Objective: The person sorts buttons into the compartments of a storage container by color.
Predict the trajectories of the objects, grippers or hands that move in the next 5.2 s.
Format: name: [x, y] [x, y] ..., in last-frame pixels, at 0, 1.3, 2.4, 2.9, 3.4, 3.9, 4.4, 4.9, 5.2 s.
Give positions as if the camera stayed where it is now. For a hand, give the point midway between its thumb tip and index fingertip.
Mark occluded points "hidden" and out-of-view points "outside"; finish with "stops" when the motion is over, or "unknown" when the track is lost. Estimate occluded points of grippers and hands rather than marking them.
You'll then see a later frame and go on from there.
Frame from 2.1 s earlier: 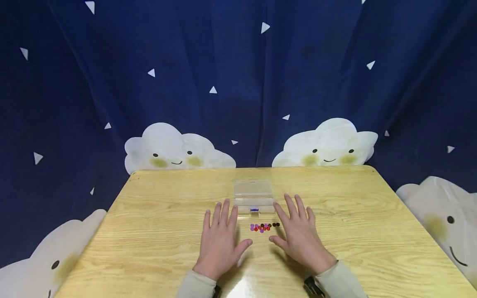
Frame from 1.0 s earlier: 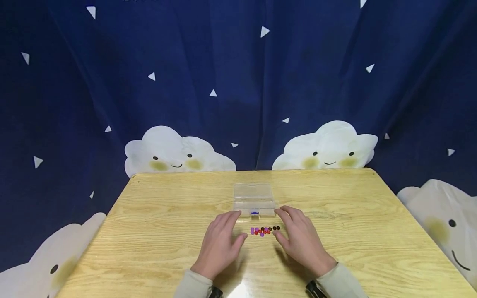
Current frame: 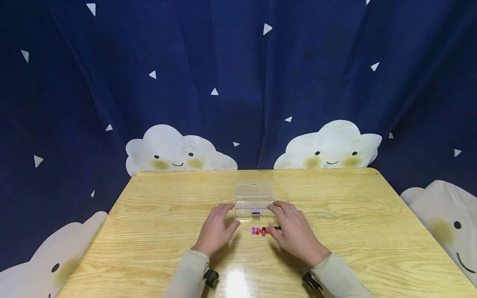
right hand: [270, 216] [258, 209] [256, 209] [258, 209] [263, 208] [272, 207] [277, 207] [283, 210] [287, 214]

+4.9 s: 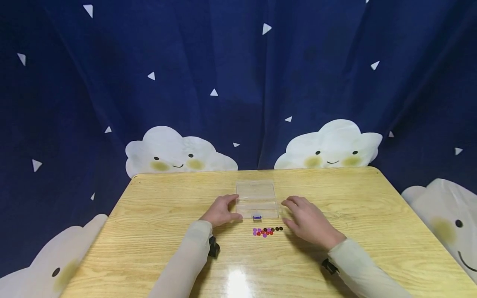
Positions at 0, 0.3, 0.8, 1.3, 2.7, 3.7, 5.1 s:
right hand: [284, 210] [288, 215] [286, 222] [285, 225] stops

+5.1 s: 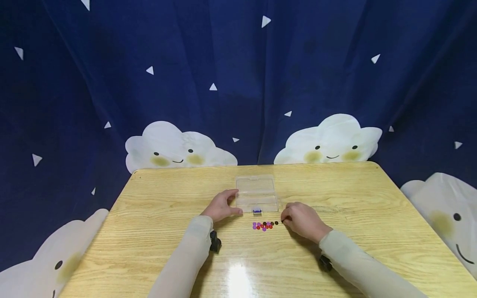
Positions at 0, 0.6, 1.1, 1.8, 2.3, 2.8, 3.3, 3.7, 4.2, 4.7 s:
black button: [282, 222] [286, 215] [285, 205] [284, 196] [272, 193] [262, 193] [252, 195] [250, 197] stops
right hand: [285, 221] [289, 213] [288, 205] [286, 196] [275, 193] [264, 193] [255, 195] [253, 197] stops

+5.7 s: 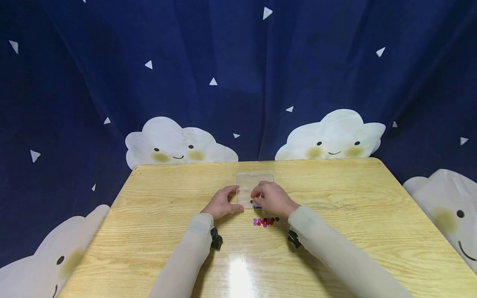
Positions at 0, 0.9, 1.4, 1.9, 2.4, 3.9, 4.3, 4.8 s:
black button: [277, 219] [277, 219] [277, 219] [277, 219] [277, 219] [276, 219] [275, 213] [272, 205]
right hand: [255, 198] [274, 213] [280, 217] [280, 218] [279, 219] [279, 219] [277, 213] [275, 205]

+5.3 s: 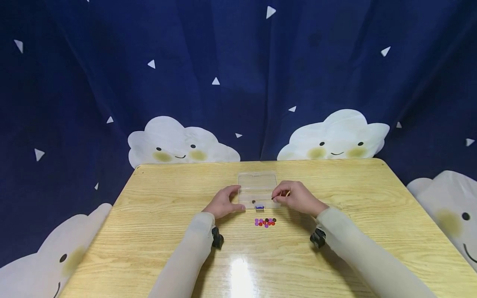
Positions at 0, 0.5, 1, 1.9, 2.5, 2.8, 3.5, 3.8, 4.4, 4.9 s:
black button: [272, 198] [264, 196] [255, 193] [253, 195] [251, 197] [250, 202] stops
right hand: [275, 198] [267, 195] [257, 194] [255, 195] [253, 197] [254, 197] [256, 197] [256, 197] [258, 203] [266, 212]

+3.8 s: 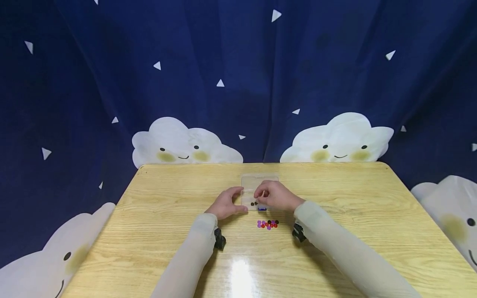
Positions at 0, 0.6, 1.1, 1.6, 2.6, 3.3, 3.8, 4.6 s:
right hand: [258, 199] [261, 204] [269, 214] [278, 223] [278, 226] [278, 227] [278, 227] [275, 221]

